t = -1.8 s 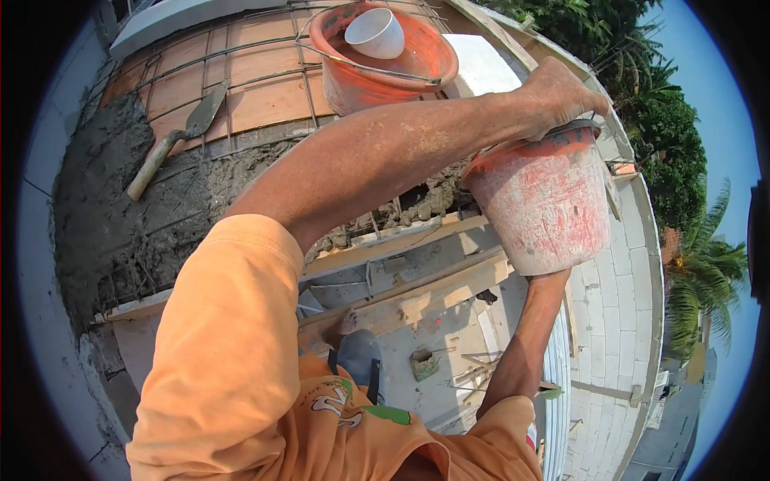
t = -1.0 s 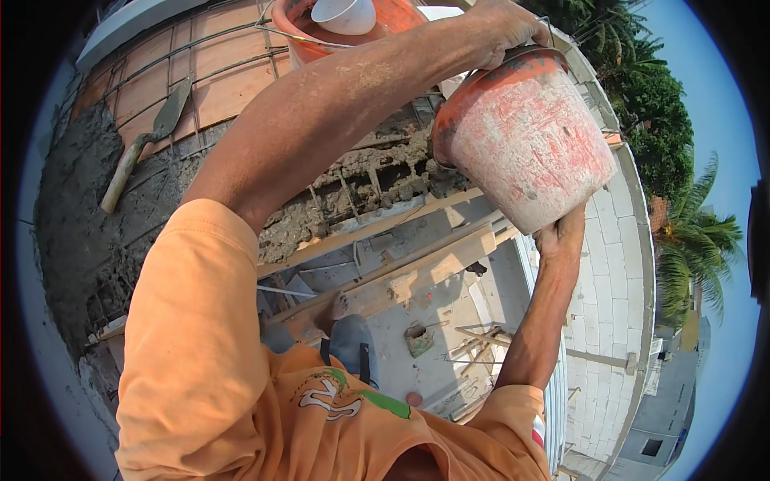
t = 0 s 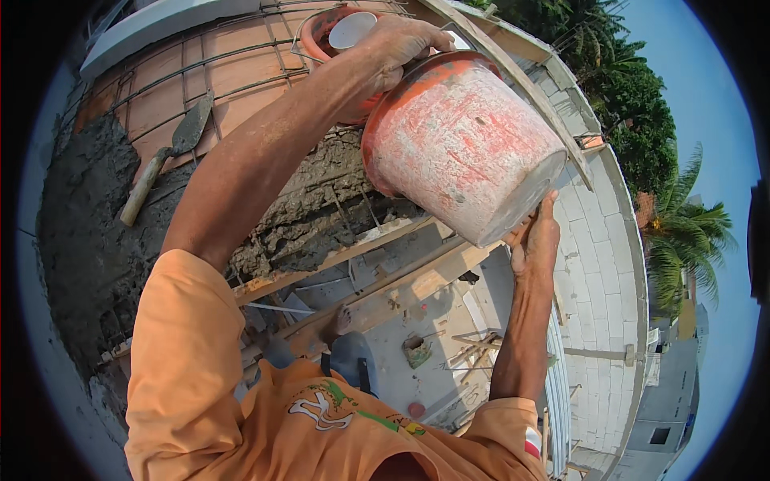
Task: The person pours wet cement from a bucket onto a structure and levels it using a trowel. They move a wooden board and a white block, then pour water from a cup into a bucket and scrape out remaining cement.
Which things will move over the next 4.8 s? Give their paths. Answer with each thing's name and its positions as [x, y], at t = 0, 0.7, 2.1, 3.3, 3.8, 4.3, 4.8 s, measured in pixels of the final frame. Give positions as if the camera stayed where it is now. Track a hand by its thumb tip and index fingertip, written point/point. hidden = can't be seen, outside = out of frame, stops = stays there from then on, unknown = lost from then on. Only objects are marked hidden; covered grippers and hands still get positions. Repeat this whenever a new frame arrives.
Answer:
cement-stained red bucket: [463, 147] [440, 141] hidden hidden [477, 395] [458, 413] hidden
trowel with wooden handle: [171, 152] [171, 152] [171, 152] [380, 293] [328, 444] [342, 429] [470, 337]
left hand: [452, 43]/[452, 42] [413, 39]/[417, 36] unknown
right hand: [554, 187]/[521, 186] [551, 186]/[518, 190] [200, 168]/[227, 148] [370, 326]/[404, 309] [331, 443]/[327, 445] [346, 433]/[342, 432] [475, 337]/[469, 328]

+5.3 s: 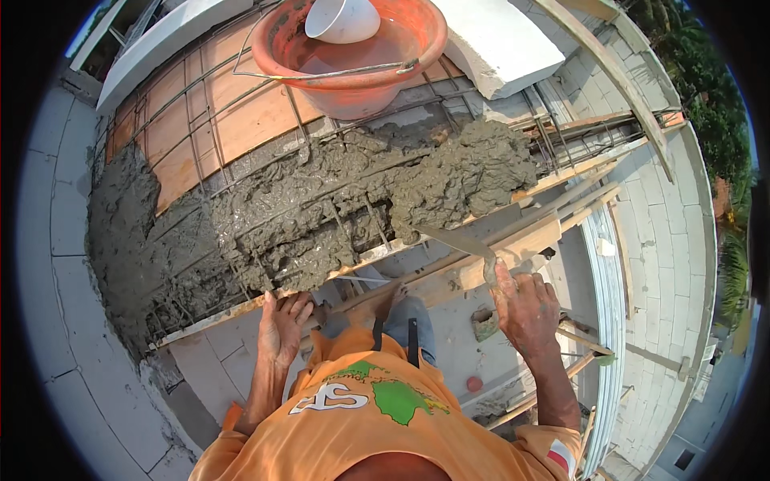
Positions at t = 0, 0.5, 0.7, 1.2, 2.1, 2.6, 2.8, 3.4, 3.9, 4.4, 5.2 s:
trowel with wooden handle: [475, 250] [481, 176] [481, 193] [446, 197] [493, 162] [473, 205] [454, 201] [502, 162] [537, 186] [495, 170] [560, 157]
left hand: [264, 293]/[289, 286] [276, 293]/[288, 289] [280, 294]/[290, 292] [282, 290]/[296, 285] [285, 292]/[292, 291] [281, 292]/[292, 290] [281, 290]/[291, 289] stops
right hand: [501, 294]/[501, 262] [551, 219]/[533, 178] [544, 229]/[519, 189] [518, 239]/[498, 191] [547, 243]/[538, 188] [519, 274]/[513, 224] [507, 251]/[496, 205] [528, 238]/[535, 196] [540, 244]/[560, 219] [511, 228]/[531, 200] [577, 209]/[586, 187]

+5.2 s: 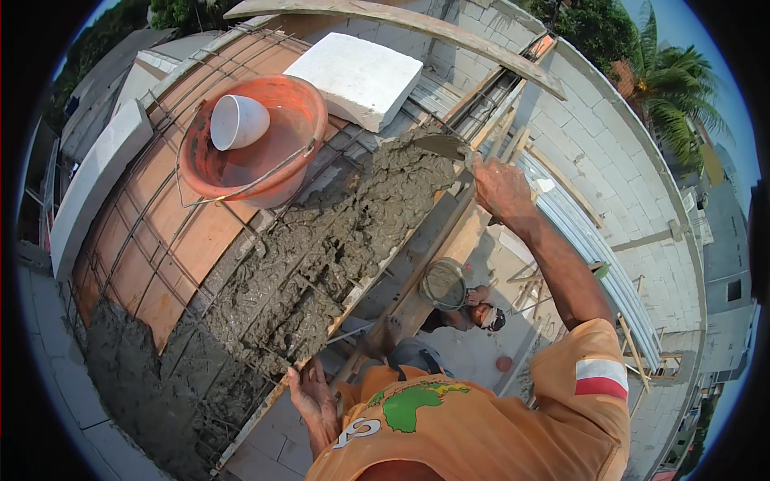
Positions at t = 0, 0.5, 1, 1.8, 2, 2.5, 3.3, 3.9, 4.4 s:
trowel with wooden handle: [451, 148] [477, 176] [422, 134] [435, 164] [431, 166] [429, 175] [399, 218] [382, 230] [375, 177]
left hand: [290, 367]/[301, 357] [288, 367]/[299, 358] [286, 370]/[296, 364] [288, 378]/[294, 373] [288, 376]/[293, 371] [290, 380]/[296, 376] [297, 371]/[301, 367] [302, 370]/[305, 370] [308, 368]/[309, 366]
right hand: [485, 177]/[484, 156] [456, 189]/[453, 183] [463, 146]/[454, 130] [474, 167]/[466, 155] [474, 166]/[468, 161] [462, 172]/[456, 168] [463, 207]/[425, 192] [432, 223]/[399, 207] [439, 190]/[410, 165]

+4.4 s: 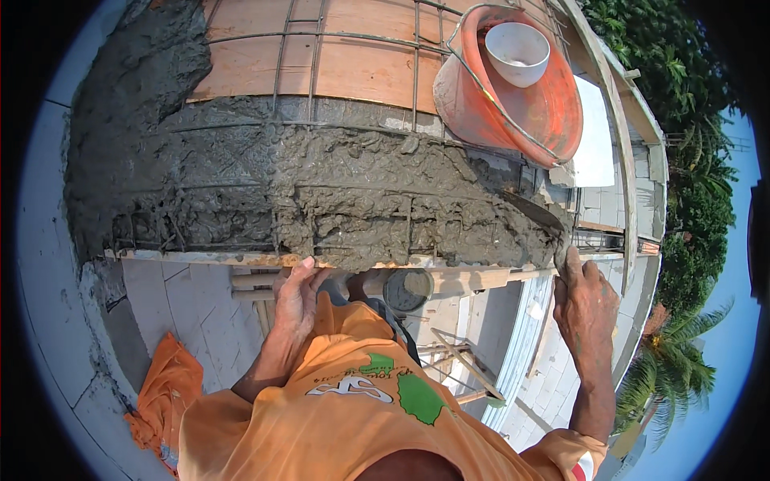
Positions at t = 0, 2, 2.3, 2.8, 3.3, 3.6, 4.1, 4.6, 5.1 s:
trowel with wooden handle: [545, 221] [458, 252] [502, 246] [472, 269] [459, 265] [462, 214] [431, 256] [401, 234] [381, 239]
right hand: [564, 283]/[572, 249] [485, 305]/[491, 272] [497, 299]/[517, 271] [471, 319]/[491, 290] [463, 316]/[477, 282] [466, 280]/[479, 243] [465, 314]/[467, 276] [440, 295]/[442, 260] [430, 283]/[422, 243]

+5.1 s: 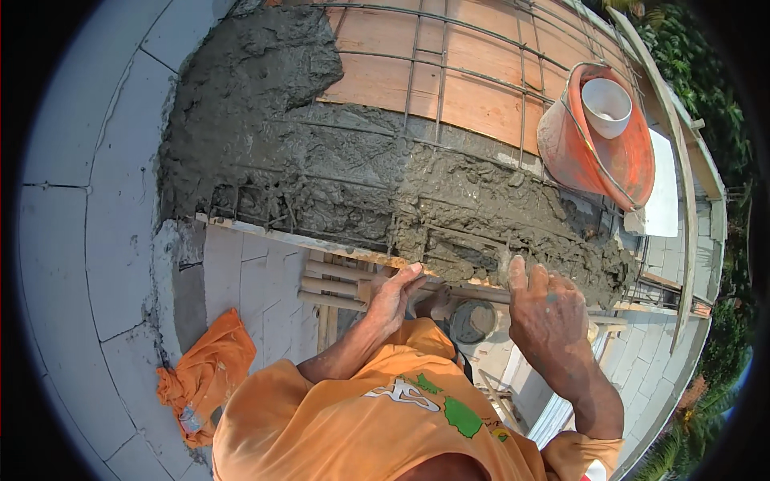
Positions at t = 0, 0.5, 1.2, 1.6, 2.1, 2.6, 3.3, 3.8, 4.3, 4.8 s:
trowel with wooden handle: [487, 255] [460, 209] [443, 246] [594, 284] [612, 331] [646, 279] [627, 256] [630, 281] [617, 298] [608, 323]
left hand: [416, 265]/[414, 268] [419, 260]/[415, 265] [409, 261]/[412, 263] [399, 252]/[401, 252] [390, 246]/[395, 245] [384, 246]/[382, 244] [374, 243]/[373, 245] [367, 245]/[363, 244] [369, 243]/[366, 245] [369, 240]/[360, 242]
right hand: [522, 299]/[521, 262] [510, 251]/[506, 211] [479, 292]/[482, 253] [588, 336]/[608, 314] [602, 322]/[607, 315] [640, 315]/[647, 306] [628, 293]/[638, 279] [628, 324]/[639, 303] [615, 334]/[626, 320] [604, 325]/[608, 319]

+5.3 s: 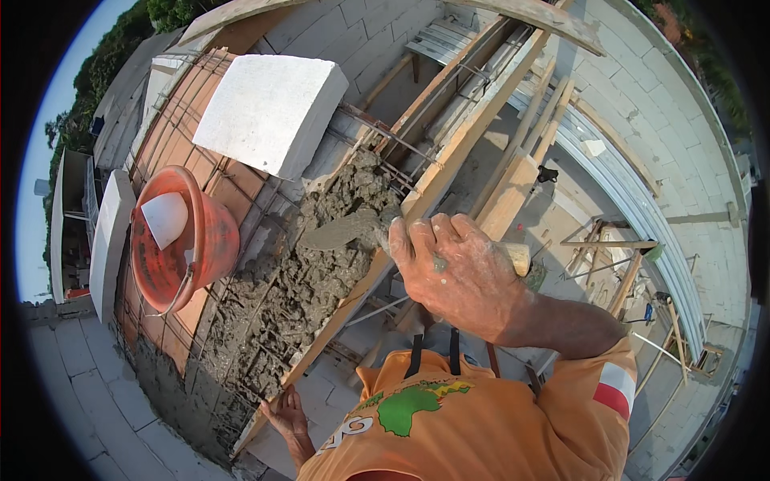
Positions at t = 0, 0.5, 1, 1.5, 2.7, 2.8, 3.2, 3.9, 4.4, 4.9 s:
trowel with wooden handle: [359, 231] [511, 278] [472, 299] [453, 294] [565, 177] [563, 137] [424, 104] [432, 137] [433, 130] [418, 167]
left hand: [262, 401]/[283, 390] [254, 400]/[278, 392] [254, 399]/[271, 404] [255, 391]/[267, 400] [264, 403]/[285, 395] [267, 404]/[286, 396] [269, 405]/[286, 397] [267, 402]/[286, 392] [265, 403]/[283, 399] [267, 403]/[286, 393]
right hand: [430, 261]/[414, 234] [508, 302]/[514, 295] [472, 310]/[474, 311] [448, 297]/[453, 298] [586, 222]/[586, 212] [594, 182]/[591, 166] [508, 132]/[477, 98] [499, 161]/[475, 129] [503, 156]/[478, 120] [496, 186]/[465, 156]

